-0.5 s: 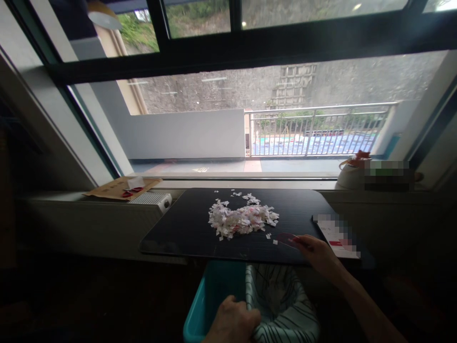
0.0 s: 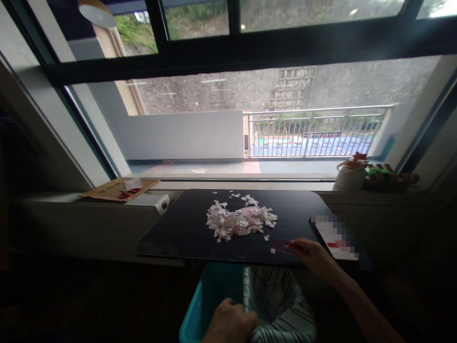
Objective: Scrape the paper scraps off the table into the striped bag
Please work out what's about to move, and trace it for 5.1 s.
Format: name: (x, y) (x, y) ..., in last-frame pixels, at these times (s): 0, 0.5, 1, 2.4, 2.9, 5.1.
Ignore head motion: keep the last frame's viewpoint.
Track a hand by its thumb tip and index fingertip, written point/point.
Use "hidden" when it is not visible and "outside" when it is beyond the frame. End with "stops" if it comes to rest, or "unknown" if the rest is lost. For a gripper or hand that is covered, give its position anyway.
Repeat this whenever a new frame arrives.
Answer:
pink translucent ruler: (283, 246) (277, 232) (276, 247) (262, 232) (258, 233) (252, 241)
right hand: (291, 247)/(288, 250) (284, 234)/(281, 234) (282, 247)/(278, 249) (269, 234)/(265, 235) (264, 238)/(260, 238) (259, 243)/(253, 246)

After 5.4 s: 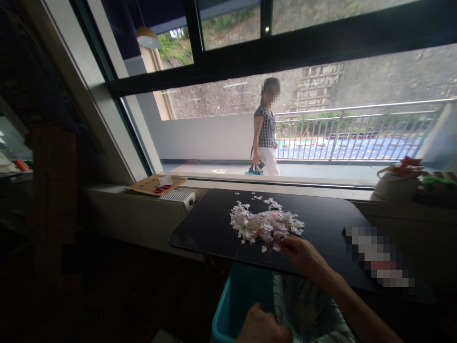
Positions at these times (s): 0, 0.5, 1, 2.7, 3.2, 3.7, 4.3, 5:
pink translucent ruler: (276, 243) (278, 251) (278, 248) (275, 246) (277, 247) (282, 247) (277, 252) (280, 251)
striped bag: (308, 311) (309, 314) (310, 313) hidden (308, 311) (310, 313) (311, 315) (312, 320)
right hand: (283, 247)/(277, 250) (287, 253)/(280, 256) (285, 250)/(279, 252) (284, 251)/(277, 252) (286, 251)/(279, 252) (290, 249)/(284, 251) (283, 257)/(277, 259) (288, 254)/(282, 255)

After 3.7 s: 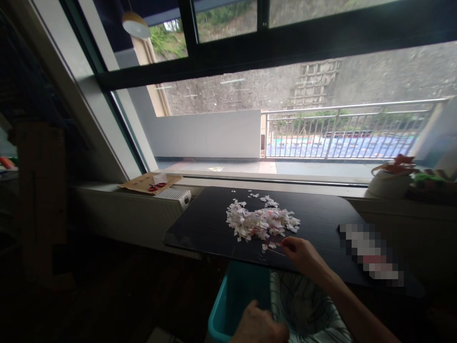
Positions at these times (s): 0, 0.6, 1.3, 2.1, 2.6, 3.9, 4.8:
pink translucent ruler: (278, 245) (273, 250) (275, 249) (277, 247) (275, 247) (274, 251) (292, 247)
striped bag: (304, 309) (306, 311) (307, 316) (308, 314) (307, 316) (308, 317) (303, 316)
right hand: (285, 247)/(280, 249) (279, 255)/(272, 256) (284, 251)/(277, 252) (283, 251)/(277, 252) (282, 252)/(275, 253) (278, 259)/(271, 261) (302, 250)/(296, 250)

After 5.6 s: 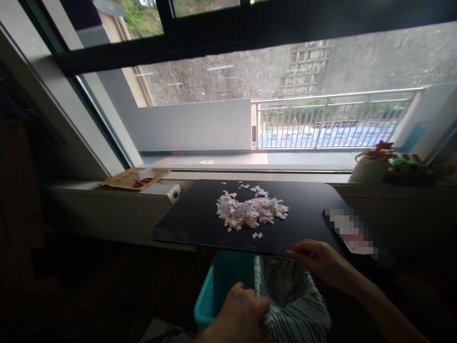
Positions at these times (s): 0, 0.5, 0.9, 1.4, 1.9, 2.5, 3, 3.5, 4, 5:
pink translucent ruler: (286, 251) (266, 241) (268, 241) (269, 229) (264, 230) (275, 242) (270, 238) (270, 246) (292, 219) (279, 231)
striped bag: (289, 297) (292, 295) (295, 295) (295, 294) (287, 295) (281, 296) (277, 295) (276, 296) (300, 297) (300, 296)
teal plastic bin: (226, 287) (230, 288) (232, 287) (233, 286) (225, 287) (219, 287) (215, 287) (215, 286) (236, 287) (238, 286)
left hand: (263, 331)/(261, 323) (269, 335)/(264, 321) (272, 335)/(266, 323) (273, 336)/(267, 322) (262, 331)/(260, 319) (254, 328)/(254, 322) (252, 327)/(251, 322) (250, 323)/(249, 320) (275, 335)/(270, 325) (274, 331)/(271, 325)
right hand: (296, 252)/(291, 256) (273, 244)/(268, 246) (276, 243)/(270, 244) (276, 232)/(272, 232) (273, 231)/(268, 233) (285, 240)/(280, 244) (277, 238)/(273, 241) (278, 244)/(273, 248) (301, 222)/(296, 221) (290, 233)/(284, 233)

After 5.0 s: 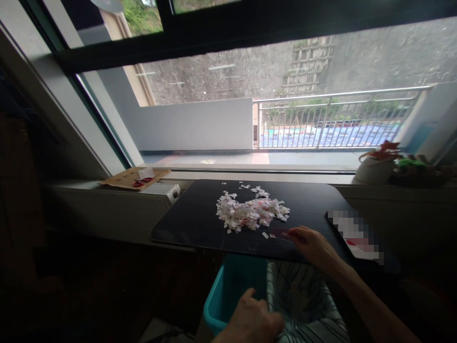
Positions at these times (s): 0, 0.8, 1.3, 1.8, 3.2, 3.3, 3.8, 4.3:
pink translucent ruler: (280, 233) (285, 244) (275, 232) (286, 240) (273, 252) (275, 250) (295, 249) (297, 256)
striped bag: (302, 302) (294, 302) (292, 300) (293, 303) (306, 303) (306, 302) (293, 303) (292, 303)
teal plastic bin: (237, 290) (229, 290) (228, 289) (228, 290) (239, 291) (239, 290) (228, 290) (227, 289)
left hand: (275, 339)/(271, 332) (267, 337)/(265, 327) (267, 337)/(263, 325) (267, 336)/(264, 327) outside/(275, 330) outside/(274, 331) (267, 334)/(265, 328) (267, 333)/(264, 330)
right hand: (292, 235)/(286, 236) (297, 246)/(292, 250) (285, 235)/(280, 236) (297, 240)/(292, 241) (280, 254)/(275, 257) (285, 251)/(279, 252) (302, 249)/(298, 252) (310, 257)/(303, 261)

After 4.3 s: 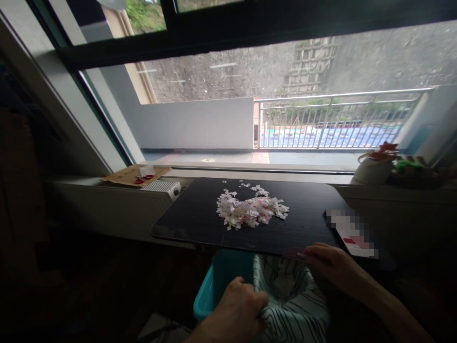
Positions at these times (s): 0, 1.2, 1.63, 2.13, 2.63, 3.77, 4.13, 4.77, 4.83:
pink translucent ruler: (294, 253) (270, 232) (268, 241) (258, 224) (256, 221) (262, 224) (248, 236) (254, 239) (255, 244)
striped bag: (289, 297) (288, 292) (293, 291) (289, 287) (281, 281) (282, 285) (281, 286) (254, 285) (254, 286)
teal plastic bin: (226, 284) (226, 284) (232, 286) (229, 285) (225, 282) (223, 285) (222, 285) (190, 284) (190, 284)
left hand: (265, 326)/(262, 323) (265, 330)/(260, 316) (272, 331)/(265, 317) (265, 325)/(261, 315) (255, 309)/(252, 312) (254, 315)/(253, 312) (256, 320)/(252, 314) (222, 320)/(223, 315) (222, 321)/(223, 317)
right hand: (307, 254)/(301, 258) (278, 235)/(272, 236) (276, 242)/(271, 243) (265, 228)/(260, 228) (264, 226)/(259, 227) (269, 228)/(264, 229) (258, 237)/(252, 242) (265, 241)/(259, 246) (265, 243)/(260, 249)

